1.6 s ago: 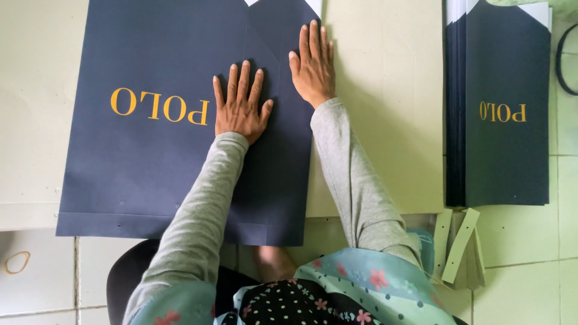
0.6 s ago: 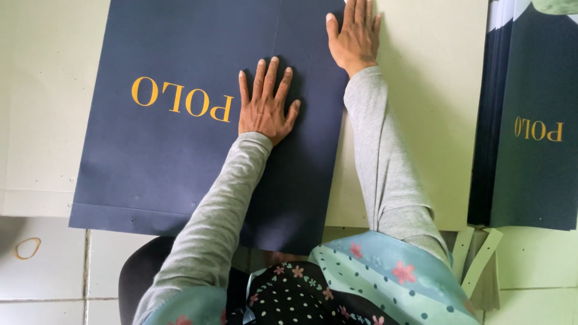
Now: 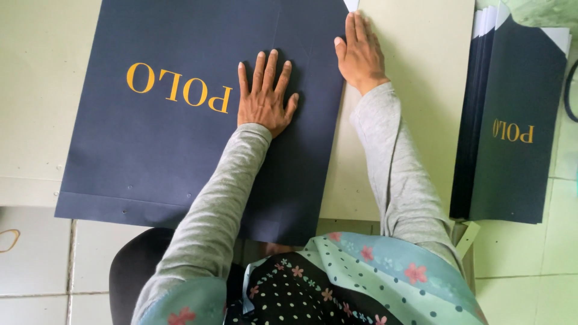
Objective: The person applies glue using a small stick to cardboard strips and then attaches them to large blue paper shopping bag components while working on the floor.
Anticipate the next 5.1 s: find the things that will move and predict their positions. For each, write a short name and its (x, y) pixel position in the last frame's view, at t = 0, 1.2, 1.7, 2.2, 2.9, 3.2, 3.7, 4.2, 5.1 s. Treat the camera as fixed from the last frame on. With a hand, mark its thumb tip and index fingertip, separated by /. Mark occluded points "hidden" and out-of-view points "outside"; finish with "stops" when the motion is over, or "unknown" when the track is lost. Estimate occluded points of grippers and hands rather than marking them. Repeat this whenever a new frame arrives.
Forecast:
right hand: (338, 38)/(352, 13) (323, 89)/(332, 61) (314, 125)/(327, 102) (330, 49)/(345, 28) (337, 23)/(348, 3) (344, 9)/(347, 1) (338, 16)/outside (336, 14)/outside (317, 143)/(327, 119)

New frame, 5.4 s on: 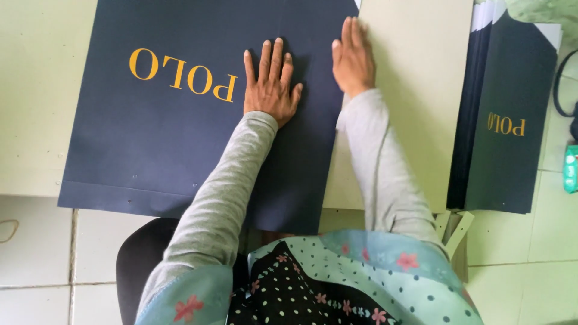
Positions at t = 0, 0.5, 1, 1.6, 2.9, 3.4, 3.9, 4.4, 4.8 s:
large navy POLO paper bag: (208, 90) (208, 90) (212, 101) (226, 108) (321, 123) (309, 121) (323, 179) (310, 172) (300, 161)
thin wooden glue stick: hidden hidden (416, 258) (416, 258) (416, 258) (416, 258) (427, 268) (423, 254) (419, 273)
left hand: (302, 86)/(289, 54) (304, 86)/(292, 54) (294, 126)/(284, 88) (286, 193)/(275, 157) (280, 182)/(296, 136) (299, 135)/(307, 121) (290, 280)/(289, 279) (260, 278)/(264, 275) (230, 259)/(239, 261)
right hand: (335, 41)/(349, 19) (348, 40)/(362, 17) (315, 187)/(329, 161) (316, 223)/(317, 214) (372, 204)/(377, 181) (488, 255)/(490, 243) (453, 268)/(450, 263) (442, 268)/(439, 260) (432, 288)/(428, 282)

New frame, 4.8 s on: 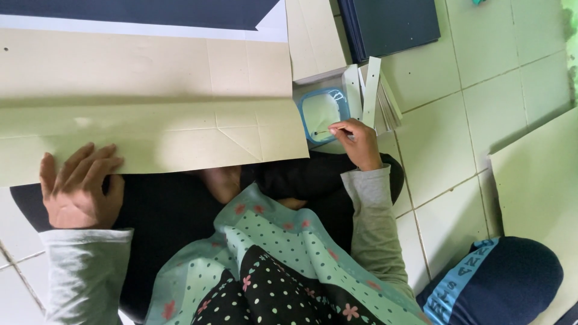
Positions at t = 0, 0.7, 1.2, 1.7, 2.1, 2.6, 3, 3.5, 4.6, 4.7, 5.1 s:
large navy POLO paper bag: (146, 61) (144, 65) (140, 62) (136, 57) (120, 53) (121, 52) (88, 32) (58, 21) (51, 36) stops
thin wooden glue stick: (332, 131) (330, 136) (343, 104) (346, 84) (337, 111) (364, 69) (150, 10) (63, 5) (27, 24) (42, 19) outside
left hand: (109, 168)/(118, 167) (109, 170)/(117, 168) (109, 171)/(118, 169) (113, 172)/(119, 168) (123, 165)/(129, 169) outside (8, 123)/(22, 113) outside/(8, 122) outside outside outside
right hand: (332, 130)/(330, 128) (331, 134)/(325, 134) (352, 102)/(349, 100) (348, 84)/(342, 80) (338, 108)/(336, 103) (372, 64)/(369, 70) outside outside outside outside/(4, 11) outside

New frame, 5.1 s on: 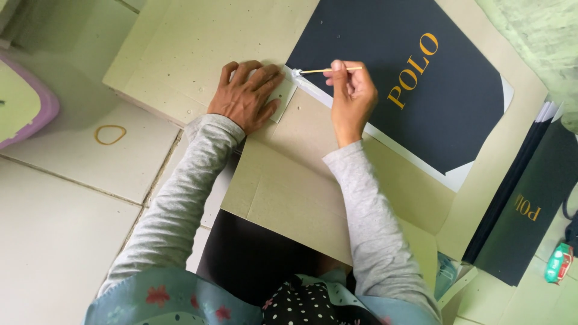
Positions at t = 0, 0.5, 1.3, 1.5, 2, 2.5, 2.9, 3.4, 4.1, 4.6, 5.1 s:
thin wooden glue stick: (329, 70) (359, 94) (330, 79) (317, 67) (314, 70) (314, 69) (348, 91) (383, 115) (338, 86) (362, 103) (390, 124)
right hand: (337, 64)/(334, 70) (370, 88)/(365, 95) (337, 71)/(335, 78) (324, 59)/(323, 67) (320, 61)/(319, 71) (321, 58)/(318, 66) (357, 85)/(354, 92) (395, 109)/(392, 117) (345, 79)/(342, 87) (371, 97)/(367, 105) (402, 121)/(397, 128)

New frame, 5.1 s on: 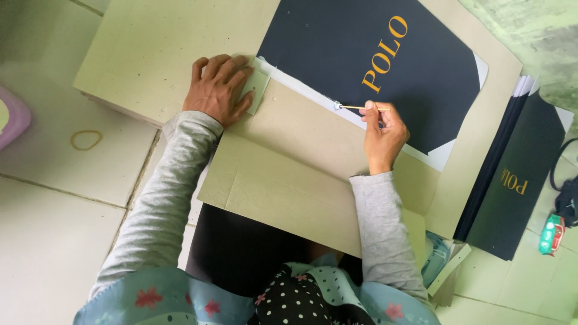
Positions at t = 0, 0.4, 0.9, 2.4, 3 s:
thin wooden glue stick: (361, 107) (377, 113) (309, 74) (324, 76) (308, 68)
right hand: (371, 103)/(369, 111) (389, 108)/(385, 114) (317, 71)/(313, 76) (334, 68)/(330, 78) (317, 58)/(314, 69)

